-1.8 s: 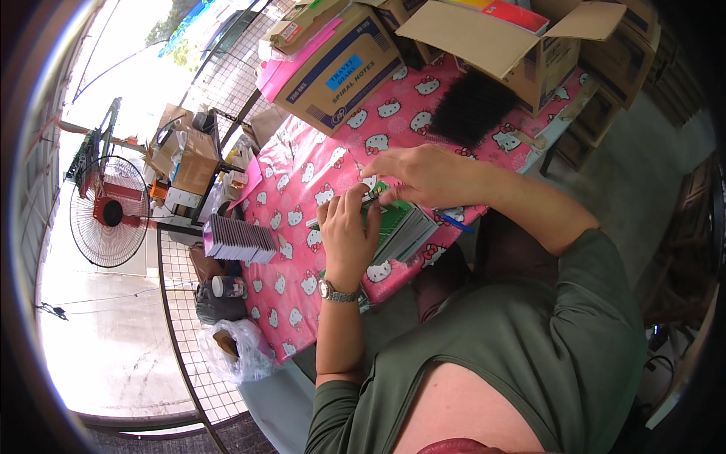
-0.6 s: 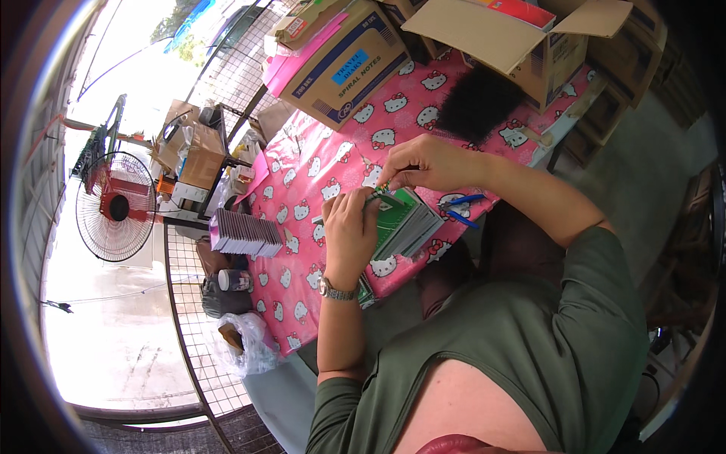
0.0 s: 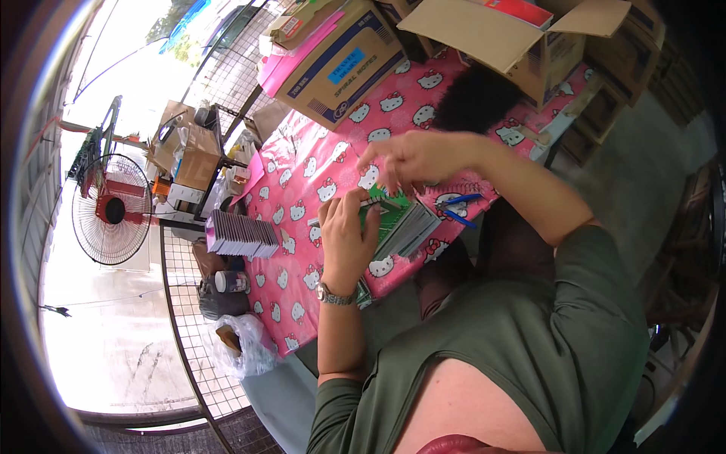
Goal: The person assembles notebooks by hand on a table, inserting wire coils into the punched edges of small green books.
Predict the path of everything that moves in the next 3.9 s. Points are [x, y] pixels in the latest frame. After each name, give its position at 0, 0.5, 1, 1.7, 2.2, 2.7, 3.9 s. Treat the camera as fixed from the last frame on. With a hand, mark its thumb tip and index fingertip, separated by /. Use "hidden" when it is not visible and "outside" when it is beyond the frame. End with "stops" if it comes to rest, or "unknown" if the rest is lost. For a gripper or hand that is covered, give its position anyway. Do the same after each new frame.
small green notebook: [368, 209] [360, 209] [372, 209] [374, 208] [374, 208] [359, 191] [341, 186]
dark gray grip pad: hidden [380, 149] [386, 173] [353, 178] [347, 185] [433, 158] [433, 158]
blue-handled pliers: [454, 209] [454, 209] [454, 209] [454, 209] [454, 209] [459, 213] [360, 241]
black wire coil: [431, 191] [411, 184] [406, 188] [390, 189] [376, 193] [345, 178] [339, 178]
left hand: [375, 207]/[367, 195] [371, 208]/[353, 198] [377, 205]/[359, 198] [349, 211]/[340, 203] [351, 208]/[340, 197] [329, 212]/[333, 210] [332, 225]/[322, 215]
right hand: [383, 168]/[375, 168] [393, 159]/[377, 152] [401, 163]/[367, 174] [371, 180]/[349, 181] [360, 176]/[344, 182] [446, 202]/[443, 174] [374, 248]/[355, 217]

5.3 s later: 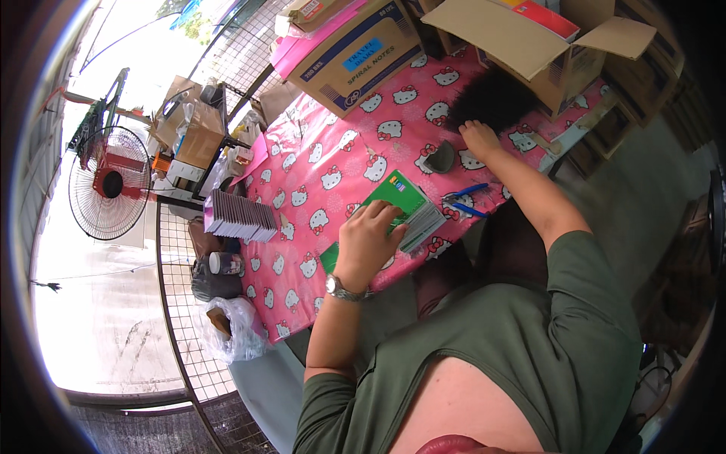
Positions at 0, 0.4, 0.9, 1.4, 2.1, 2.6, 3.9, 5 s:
small green notebook: [391, 201] [396, 198] [393, 200] [388, 201] [390, 197] [388, 199] [386, 196] [366, 207]
black wire coil: hidden [460, 107] [441, 151] [424, 207] [436, 174] [436, 176] [455, 185] [400, 187]
left hand: [404, 226]/[398, 213] [402, 223]/[397, 210] [399, 221]/[396, 209] [392, 216]/[386, 203] [401, 220]/[395, 200] [395, 215]/[393, 200] [402, 210]/[388, 192] [383, 205]/[379, 193]
right hand: [468, 135]/[466, 131] [454, 101]/[451, 101] [445, 146]/[432, 143] [439, 212]/[422, 192] [438, 187]/[421, 169] [434, 189]/[417, 166] [439, 165]/[423, 160] [409, 184]/[387, 182]

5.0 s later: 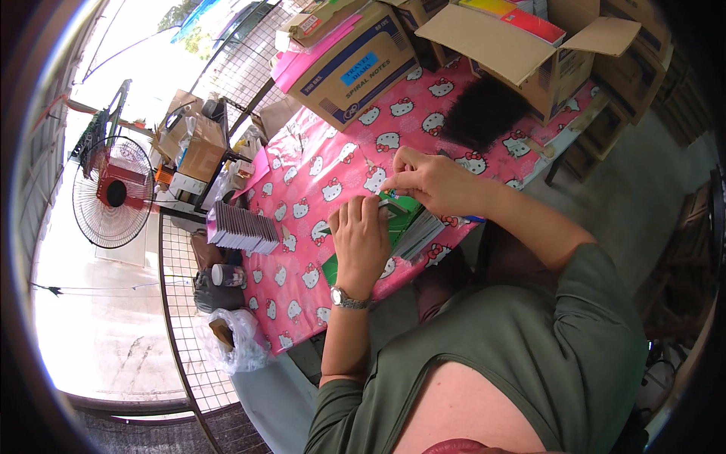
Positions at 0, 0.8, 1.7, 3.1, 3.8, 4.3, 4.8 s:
small green notebook: [365, 215] [363, 222] [372, 216] [379, 194] [373, 187] [347, 187] [348, 191]
dark gray grip pad: [446, 160] [446, 160] [386, 177] [402, 151] [438, 165] stops
blue-handled pliers: [473, 218] [473, 218] [473, 218] [473, 218] [409, 207] [410, 196] [362, 245]
black wire coil: [397, 193] [420, 204] [421, 194] [371, 184] [361, 180] [335, 185] [350, 185]
left hand: [382, 211]/[377, 200] [381, 216]/[374, 204] [378, 209]/[368, 200] [357, 203]/[351, 201] [355, 210]/[347, 204] [335, 213]/[330, 211] [345, 233]/[338, 216]
right hand: [406, 191]/[385, 189] [392, 164]/[389, 159] [400, 176]/[371, 183] [406, 168]/[404, 157] [425, 223]/[418, 183] [426, 211]/[416, 177] [383, 247]/[361, 225]

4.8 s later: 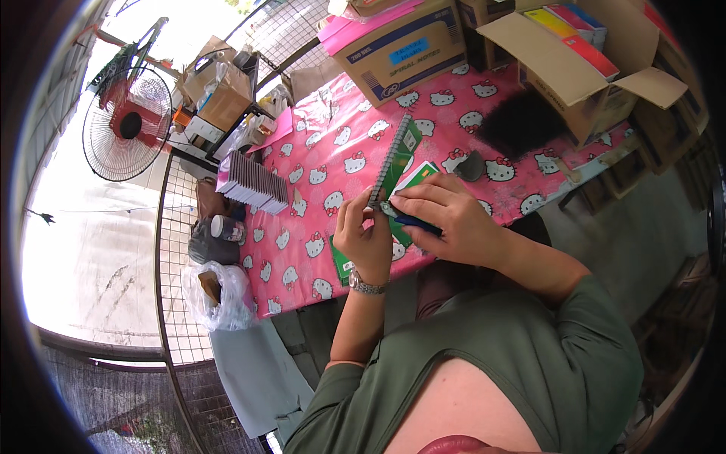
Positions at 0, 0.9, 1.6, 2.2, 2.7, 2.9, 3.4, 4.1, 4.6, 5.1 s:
small green notebook: [396, 162] [362, 240] stops
small green notebook: [415, 185] [415, 185] [454, 187] [423, 187] [422, 186] [420, 187] [417, 190] [426, 191] [424, 197] [420, 199]
dark gray grip pad: [470, 167] [470, 167] [470, 167] [470, 167] [470, 167] [470, 167] [470, 167] [468, 170] [426, 179] [429, 167]
blue-handled pliers: [410, 219] [526, 210] stops
black wire coil: hidden hidden [500, 125] [460, 185] [440, 177] [440, 179] [441, 179] [450, 195] [448, 196] [442, 197]
left hand: [373, 206]/[371, 187] [336, 268]/[327, 266] [420, 215]/[420, 198] [415, 183]/[410, 175] [414, 188]/[409, 180] [413, 189]/[408, 180] [410, 188]/[407, 179] [414, 199]/[412, 186] [413, 199]/[398, 186] [416, 201]/[401, 186]
right hand: [413, 228]/[397, 200] [487, 174]/[493, 170] [496, 123]/[495, 115] [440, 188]/[430, 171] [442, 173]/[430, 166] [442, 179]/[430, 172] [439, 178]/[424, 172] [446, 148]/[450, 137] [437, 176]/[421, 175] [431, 185]/[419, 177]

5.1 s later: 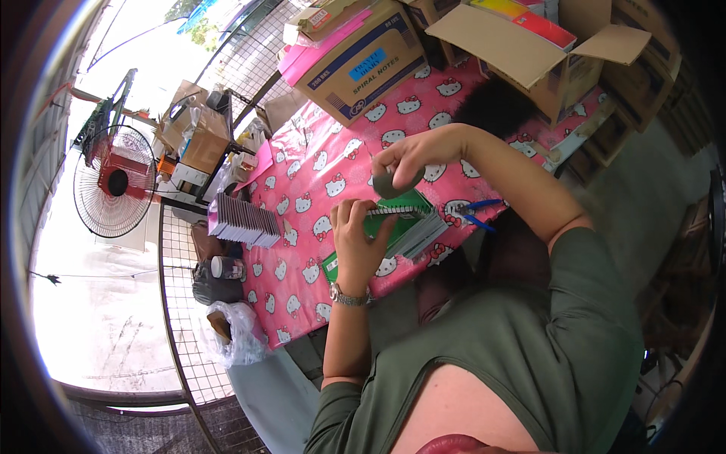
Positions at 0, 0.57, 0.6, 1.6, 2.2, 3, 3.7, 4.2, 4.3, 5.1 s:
small green notebook: [380, 220] [394, 211] [394, 211] [384, 191] [392, 191] [330, 270] stops
small green notebook: hidden hidden hidden hidden hidden hidden hidden [347, 198] [361, 205] [376, 207]
bunch of unbound green notebooks: hidden hidden hidden [397, 221] [397, 221] [397, 221] [390, 216] [352, 196] [362, 204] [399, 215]
dark gray grip pad: [395, 182] [377, 189] [375, 184] [444, 168] stops
blue-handled pliers: [474, 212] [474, 212] [474, 212] [466, 216] [388, 234] [451, 205] [466, 202] stops
black wire coil: [413, 209] [413, 194] [413, 194] [375, 182] [386, 187] hidden hidden hidden hidden hidden
left hand: [390, 217]/[373, 205] [376, 212]/[362, 200] [374, 213]/[361, 201] [357, 212]/[354, 207] [377, 225]/[371, 212] [338, 250]/[330, 236] [388, 192]/[386, 197] [322, 192]/[342, 187] [331, 206]/[350, 199] [373, 216]/[376, 203]
right hand: [398, 200]/[388, 193] [381, 190]/[373, 191] [381, 184]/[370, 189] [462, 224]/[462, 198] [409, 239]/[392, 217] [457, 211]/[452, 196] [429, 209]/[406, 179] [388, 202]/[402, 161] [383, 201]/[396, 167] [471, 148]/[470, 144]

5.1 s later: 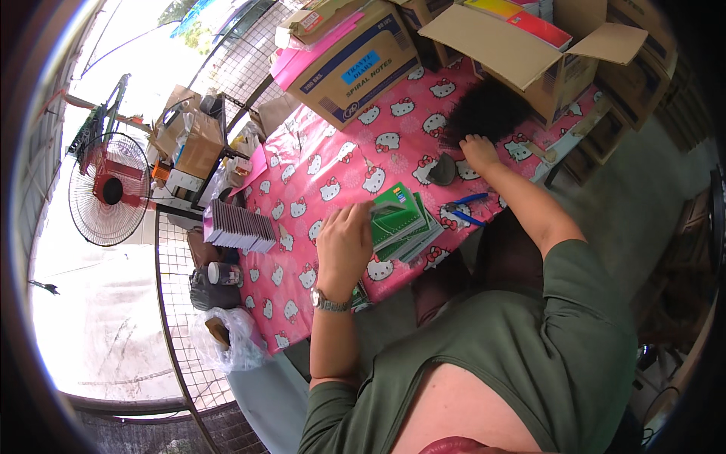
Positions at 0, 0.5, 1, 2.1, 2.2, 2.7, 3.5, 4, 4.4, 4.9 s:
small green notebook: [372, 212] [360, 212] [360, 209] [368, 210] [378, 215] [388, 209] [394, 205] [394, 207] [382, 180] [368, 193]
dark gray grip pad: [441, 171] [441, 171] hidden [398, 153] [396, 179] [392, 183] [384, 181] [369, 173] [446, 176] [441, 183]
black wire coil: [463, 141] [413, 180] [415, 185] [424, 197] [420, 193] [408, 190] [400, 190] [400, 192] [376, 166] [364, 189]
left hand: [369, 222]/[372, 209] [393, 193]/[378, 195] [397, 193]/[381, 193] [373, 212]/[360, 201] [381, 209]/[365, 198] [386, 207]/[370, 197] [375, 206]/[365, 199] [372, 206]/[361, 199] [360, 202]/[360, 203] [361, 204]/[362, 205]
right hand: [466, 150]/[466, 145] [406, 180]/[394, 176] [399, 183]/[390, 180] [396, 164]/[393, 162] [389, 164]/[387, 175] [388, 168]/[380, 176] [377, 171]/[371, 180] [364, 169]/[365, 170] [435, 167]/[440, 158] [366, 192]/[366, 182]

